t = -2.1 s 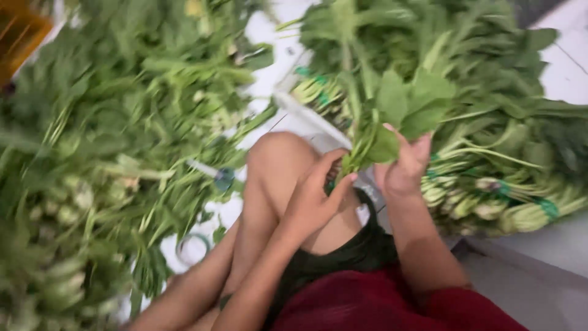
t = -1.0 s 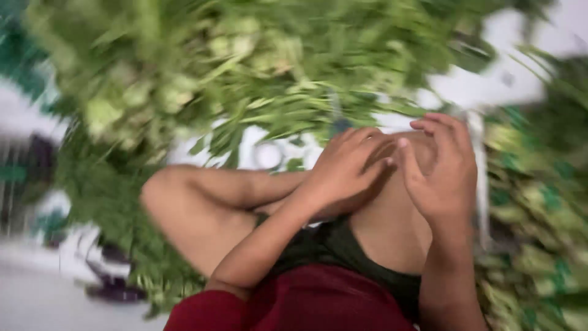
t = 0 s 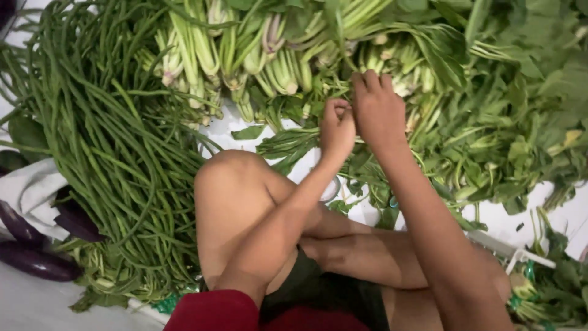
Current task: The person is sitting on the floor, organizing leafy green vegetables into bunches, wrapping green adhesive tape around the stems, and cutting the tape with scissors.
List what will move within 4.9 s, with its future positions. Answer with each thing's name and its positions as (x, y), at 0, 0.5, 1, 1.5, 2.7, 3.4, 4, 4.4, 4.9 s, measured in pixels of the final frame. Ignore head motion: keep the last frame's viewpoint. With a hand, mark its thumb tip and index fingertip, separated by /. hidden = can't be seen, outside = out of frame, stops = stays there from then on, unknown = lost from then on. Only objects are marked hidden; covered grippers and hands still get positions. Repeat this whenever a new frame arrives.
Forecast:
bunch of leafy greens with pale stems: (345, 85) (349, 86) (375, 106) (415, 126) (465, 187) (391, 141) (390, 155) (448, 165) (403, 164)
left hand: (348, 110)/(347, 106) (360, 99)/(356, 105) (386, 129)/(383, 131) (394, 165)/(399, 173) (436, 229)/(435, 175) (418, 162)/(408, 154) (387, 131)/(374, 105) (375, 103)/(364, 104) (381, 103)/(381, 95)
right hand: (359, 93)/(358, 76) (365, 94)/(374, 86) (394, 122)/(404, 95) (441, 144)/(454, 126) (459, 186)/(474, 158) (385, 185)/(388, 162) (398, 180)/(389, 178) (445, 177)/(445, 175) (383, 168)/(385, 161)

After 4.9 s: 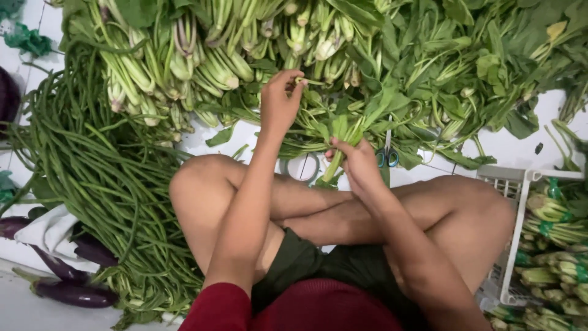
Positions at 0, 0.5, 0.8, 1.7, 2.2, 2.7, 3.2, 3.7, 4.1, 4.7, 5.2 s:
bunch of leafy greens with pale stems: (354, 131) (348, 128) (348, 138) (388, 122) (390, 123) (399, 111) (368, 129) (341, 148) (329, 135) (335, 134) (334, 132)
left hand: (304, 82)/(302, 75) (334, 163)/(335, 159) (330, 189)/(326, 181) (322, 167)/(328, 136) (325, 156)/(332, 145) (315, 145)/(319, 131) (283, 135)/(272, 117) (343, 190)/(337, 153) (312, 160)/(307, 128) (287, 108)/(277, 127) (307, 77)/(294, 79)
right hand: (334, 140)/(338, 134) (348, 126)/(330, 132) (332, 145)/(333, 142) (376, 142)/(388, 124) (375, 140)/(385, 126) (389, 125)/(397, 117) (350, 134)/(352, 133) (333, 142)/(336, 128) (343, 136)/(343, 112) (331, 163)/(335, 127) (330, 167)/(327, 139)

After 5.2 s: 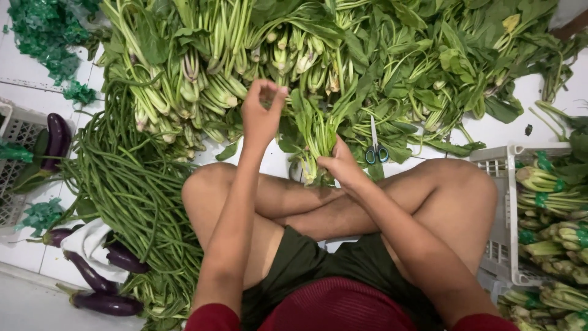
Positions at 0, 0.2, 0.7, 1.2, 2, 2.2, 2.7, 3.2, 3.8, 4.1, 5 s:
bunch of leafy greens with pale stems: (320, 133) (321, 131) (312, 135) (320, 130) (330, 125) (351, 111) (302, 123) (299, 128) (294, 126) (290, 129) (281, 122)
left hand: (286, 88)/(276, 91) (280, 118)/(286, 147) (308, 168)/(305, 147) (301, 155)/(297, 137) (310, 149)/(286, 149) (279, 133)/(278, 131) (308, 134)/(309, 141) (304, 135)/(306, 148) (302, 134)/(311, 135) (298, 135)/(300, 141) (287, 124)/(298, 134)
right hand: (320, 164)/(315, 140) (322, 164)/(318, 138) (315, 164)/(317, 134) (320, 154)/(325, 141) (332, 144)/(331, 130) (343, 135)/(353, 109) (310, 158)/(310, 140) (323, 135)/(324, 128) (307, 150)/(300, 142) (312, 171)/(312, 163) (301, 169)/(306, 162)

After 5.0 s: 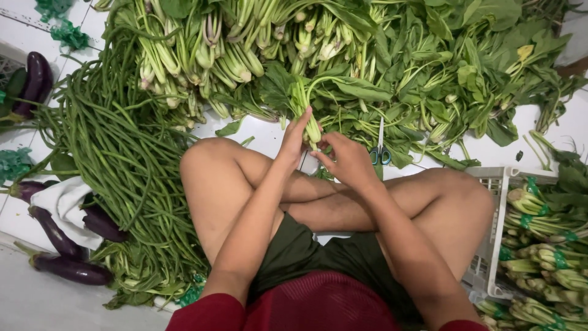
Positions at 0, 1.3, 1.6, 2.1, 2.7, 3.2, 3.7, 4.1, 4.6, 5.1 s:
bunch of leafy greens with pale stems: (303, 106) (307, 102) (310, 101) (310, 104) (313, 107) (313, 106) (314, 107) (315, 106) stops
left hand: (307, 110)/(314, 122) (313, 121)/(312, 122) (320, 128)/(318, 129) (321, 133)/(321, 125) (322, 137)/(320, 130) (323, 139)/(322, 126) (325, 137)/(322, 132) (322, 135)/(323, 128) (330, 141)/(326, 123) (321, 142)/(318, 128)
right hand: (316, 155)/(322, 149) (331, 137)/(337, 139) (330, 136)/(335, 138) (328, 133)/(341, 149) (340, 130)/(341, 124) (327, 141)/(336, 137) (332, 131)/(336, 125) (328, 143)/(334, 138) (318, 128)/(325, 132) (327, 126)/(328, 123)

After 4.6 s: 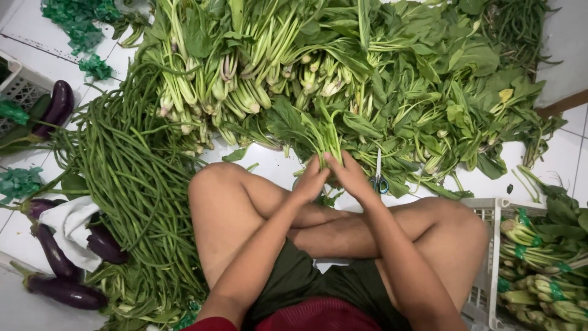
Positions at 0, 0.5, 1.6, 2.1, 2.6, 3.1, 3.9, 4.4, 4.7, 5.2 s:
bunch of leafy greens with pale stems: (322, 133) (320, 132) (310, 138) (299, 140) (298, 138) (309, 133) stops
roll of green tape: (312, 189) (312, 189) (312, 189) (312, 189) (310, 189) (341, 157) (340, 154) (338, 161) (339, 160) (338, 155)
left hand: (331, 167)/(327, 151) (323, 168)/(319, 156) (337, 156)/(331, 159) (308, 161)/(303, 155) (310, 157)/(303, 158) (326, 149)/(319, 147) (321, 147)/(313, 148) (320, 141)/(312, 146) (328, 144)/(317, 152) (324, 143)/(316, 153)
right hand: (321, 155)/(327, 159) (329, 154)/(330, 151) (321, 178)/(320, 152) (339, 169)/(339, 156) (318, 186)/(325, 181) (354, 162)/(353, 147) (348, 159)/(341, 154) (347, 162)/(339, 154) (348, 159)/(340, 148) (337, 171)/(339, 143)

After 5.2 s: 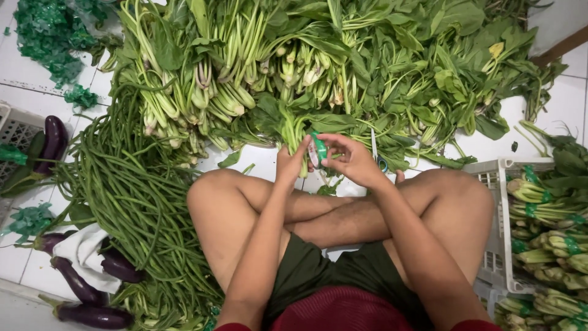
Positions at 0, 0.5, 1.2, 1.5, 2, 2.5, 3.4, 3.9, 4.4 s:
roll of green tape: (317, 150) (328, 144) (321, 165) (321, 170) (319, 166) (322, 165) (321, 166) (323, 161) (328, 158)
left hand: (307, 138)/(302, 149) (318, 151)/(309, 149) (315, 150)/(306, 149) (317, 152)/(308, 149) (316, 149)/(307, 148) (317, 155)/(309, 145) (315, 153)/(307, 149) (315, 149)/(307, 148) (314, 146)/(306, 148)
right hand: (322, 165)/(320, 136) (328, 146)/(337, 127) (323, 166)/(320, 154) (319, 169)/(320, 160) (317, 166)/(334, 168) (322, 160)/(330, 152) (333, 147)/(333, 147) (336, 144)/(337, 141) (325, 148)/(324, 144)

